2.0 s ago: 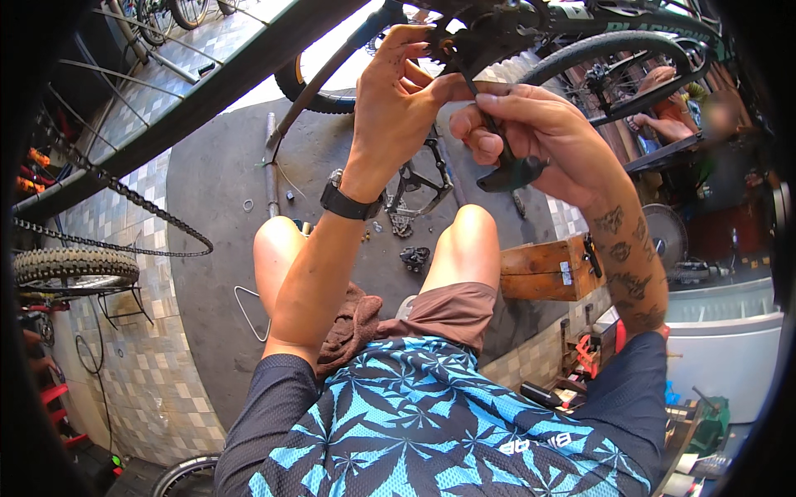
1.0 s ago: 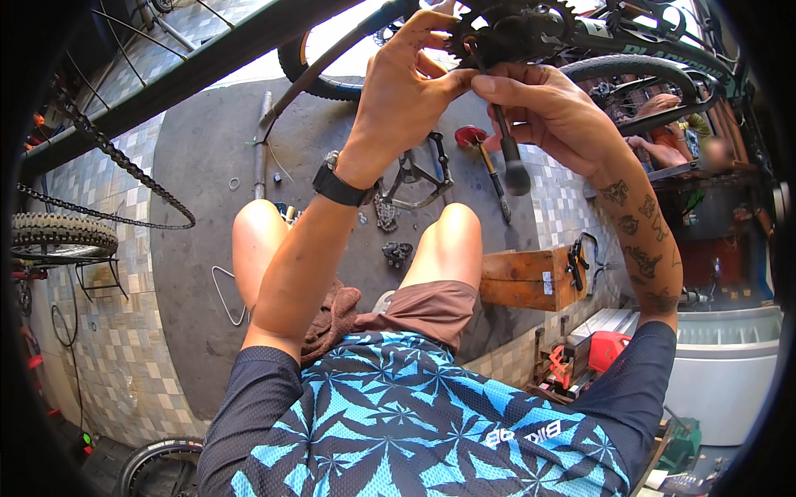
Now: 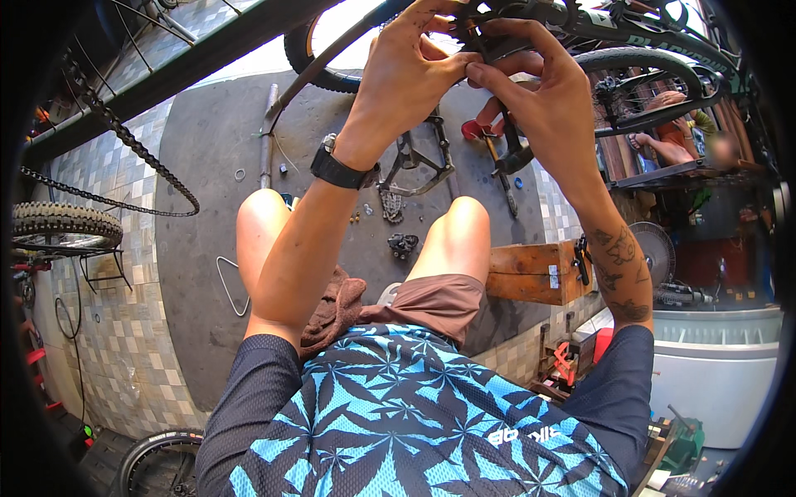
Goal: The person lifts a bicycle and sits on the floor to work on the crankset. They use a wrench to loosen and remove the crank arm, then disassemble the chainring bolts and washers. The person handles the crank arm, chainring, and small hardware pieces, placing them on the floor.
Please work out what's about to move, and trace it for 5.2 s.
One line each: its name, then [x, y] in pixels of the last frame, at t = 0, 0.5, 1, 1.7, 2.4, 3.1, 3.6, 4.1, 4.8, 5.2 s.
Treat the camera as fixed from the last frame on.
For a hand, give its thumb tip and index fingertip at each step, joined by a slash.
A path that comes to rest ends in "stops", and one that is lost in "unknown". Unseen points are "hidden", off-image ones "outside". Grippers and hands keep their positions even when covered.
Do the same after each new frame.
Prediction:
black T-handle hex wrench: [514, 149] [515, 153] [531, 150] [525, 153] [504, 165] [457, 287] [392, 265] [374, 258] [355, 250] [354, 254]
black crank arm with platform pedal: [419, 147] [419, 147] [413, 140] [402, 131] [433, 134] [356, 91] stops
small gold chainring bolt: hidden [473, 26] hidden hidden hidden [368, 162] [373, 218] [354, 247] hidden hidden
left hand: [470, 56]/[470, 11] [472, 57]/[469, 10] [472, 51]/[470, 11] outside/[466, 4] [442, 7]/[458, 10] [348, 147]/[361, 155] [364, 210]/[373, 216] [349, 242]/[352, 243] [359, 213]/[357, 210] [356, 213]/[356, 208]
right hand: [475, 73]/[487, 30] [478, 63]/[486, 30] [500, 32]/[504, 11] [491, 33]/[496, 9] [478, 60]/[477, 32] [414, 238]/[410, 218] [375, 230]/[379, 225] [361, 239]/[362, 245] [356, 249]/[353, 255] [354, 253]/[352, 259]

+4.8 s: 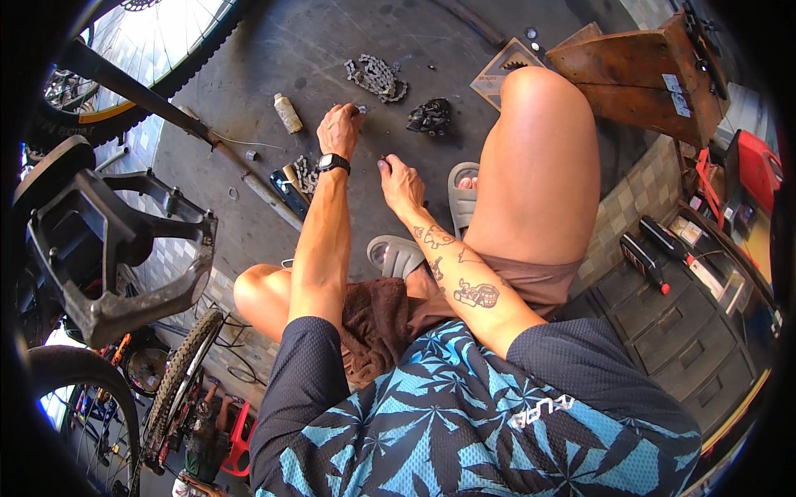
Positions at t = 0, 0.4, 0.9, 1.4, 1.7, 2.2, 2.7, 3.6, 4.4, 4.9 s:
black T-handle hex wrench: [383, 162] [386, 165] [380, 156] [400, 149] [378, 96] [372, 132] hidden hidden hidden hidden
black crank arm with platform pedal: [99, 230] [99, 230] [99, 230] [99, 230] [99, 230] [119, 281] hidden [103, 438] stops
left hand: [359, 114]/[355, 113] [358, 115]/[352, 111] [376, 140]/[373, 146] [362, 122]/[355, 122] [238, 113]/[290, 75] [144, 316]/[132, 267] unknown
right hand: [382, 162]/[388, 166] [384, 165]/[390, 170] [378, 156]/[383, 158] [394, 144]/[394, 157] [376, 97]/[367, 89] [350, 70]/[342, 54] unknown

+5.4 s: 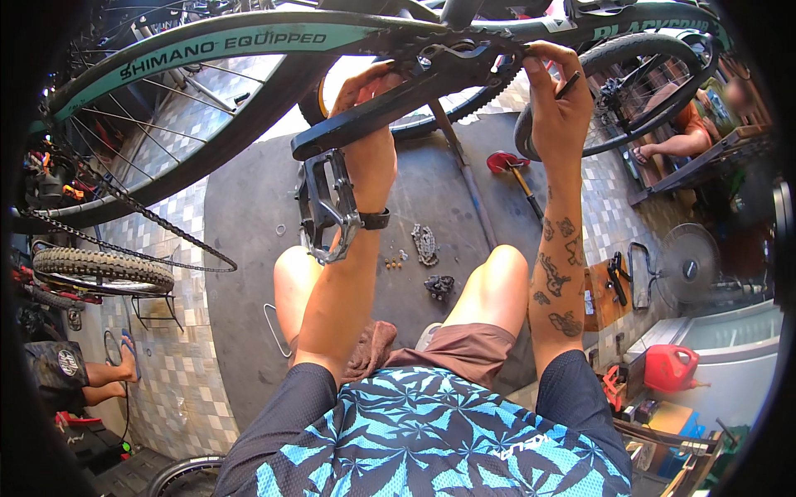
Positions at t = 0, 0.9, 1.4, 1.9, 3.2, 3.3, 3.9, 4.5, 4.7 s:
black T-handle hex wrench: [567, 86] [549, 94] [552, 85] [536, 144] [461, 206] [463, 212] [469, 250] hidden hidden
black toothed chainring: [458, 60] [460, 65] [464, 65] [425, 108] [389, 197] [391, 194] [395, 199] [394, 213] [407, 234]
black crank arm with platform pedal: [323, 176] [323, 176] [323, 176] [323, 176] [323, 176] [323, 176] [420, 187] [410, 192] [409, 194]
left hand: [392, 84]/[380, 67] [393, 103]/[378, 79] [413, 110]/[416, 94] [359, 134]/[361, 106] [371, 225]/[374, 211] [372, 223]/[375, 209] [390, 234]/[383, 217] [381, 237]/[358, 224] [389, 254]/[366, 237]
right hand: [525, 61]/[525, 46] [509, 73]/[515, 57] [518, 64]/[522, 46] [482, 129]/[484, 112] [425, 196]/[434, 183] [430, 197]/[438, 187] [433, 232]/[440, 213] [403, 244]/[420, 217] [405, 257]/[424, 229]

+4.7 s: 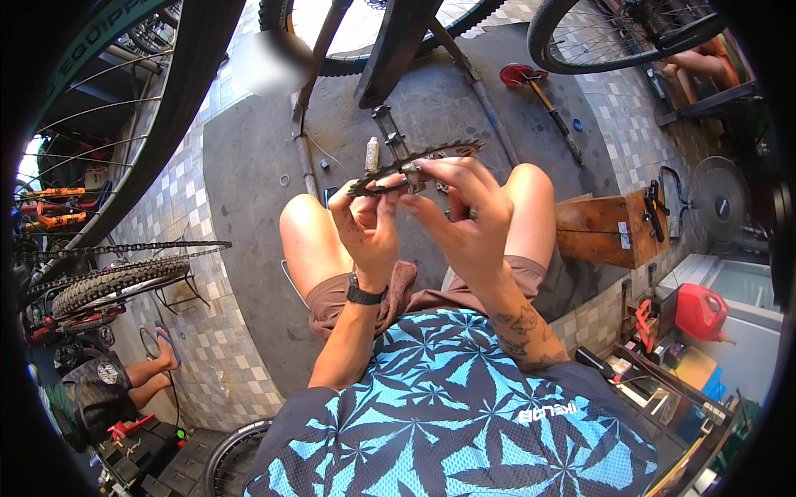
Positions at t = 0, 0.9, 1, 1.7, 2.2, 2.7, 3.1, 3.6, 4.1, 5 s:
black T-handle hex wrench: hidden hidden [459, 285] [436, 282] [420, 280] [433, 280] [440, 279] [447, 271] [447, 268] [431, 256]
black toothed chainring: [414, 166] [421, 247] [426, 241] [394, 238] [387, 236] [391, 239] [400, 238] [403, 233] [399, 218] [400, 215]
left hand: [391, 198]/[357, 184] [393, 255]/[378, 228] [383, 268]/[372, 247] [373, 256]/[367, 245] [379, 248]/[377, 235] [390, 243]/[386, 230] [399, 243]/[397, 231] [402, 239]/[401, 230] [391, 225]/[387, 218] [322, 206]/[316, 207]
right hand: [405, 204]/[425, 166] [447, 262]/[442, 240] [444, 254]/[439, 226] [427, 269]/[422, 250] [409, 264]/[408, 259] [408, 262]/[415, 253] [420, 263]/[432, 258] [428, 256]/[431, 245] [410, 230]/[402, 229] [429, 233]/[433, 233]

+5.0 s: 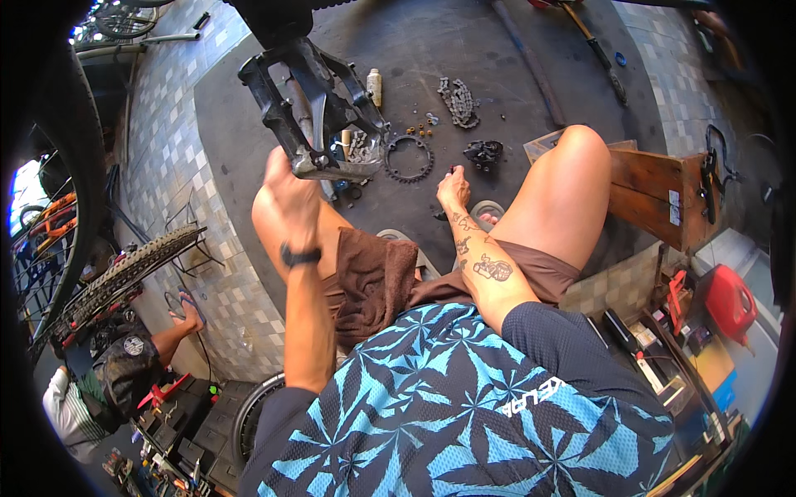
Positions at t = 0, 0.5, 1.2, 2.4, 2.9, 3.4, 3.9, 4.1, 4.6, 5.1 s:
brown cloth rag: [374, 281] [371, 269] [404, 252] hidden [506, 241] stops
loose bicycle wheel with black tire and white lettering: [259, 422] [259, 422] [259, 422] [259, 422] [259, 422] [436, 438] [414, 446] [414, 447] [414, 447] hidden
dark gray plastic drawer: hidden hidden hidden hidden outside outside outside outside [539, 491] [559, 483]
left hand: [308, 161]/[303, 162] [328, 299]/[325, 301] [300, 304]/[313, 313] [210, 128]/[240, 108] [680, 299]/[699, 204] [676, 358]/[679, 322] [678, 249]/[681, 236] [695, 244]/[695, 229] [719, 338]/[715, 293] [659, 308]/[672, 299]
right hand: [448, 173]/[453, 172] [358, 224]/[370, 220] [371, 238]/[384, 233] [602, 263]/[620, 258] outside/[527, 495] [506, 471]/[504, 483] [529, 488]/[517, 486] outside/[533, 494] [545, 489]/[555, 471] outside

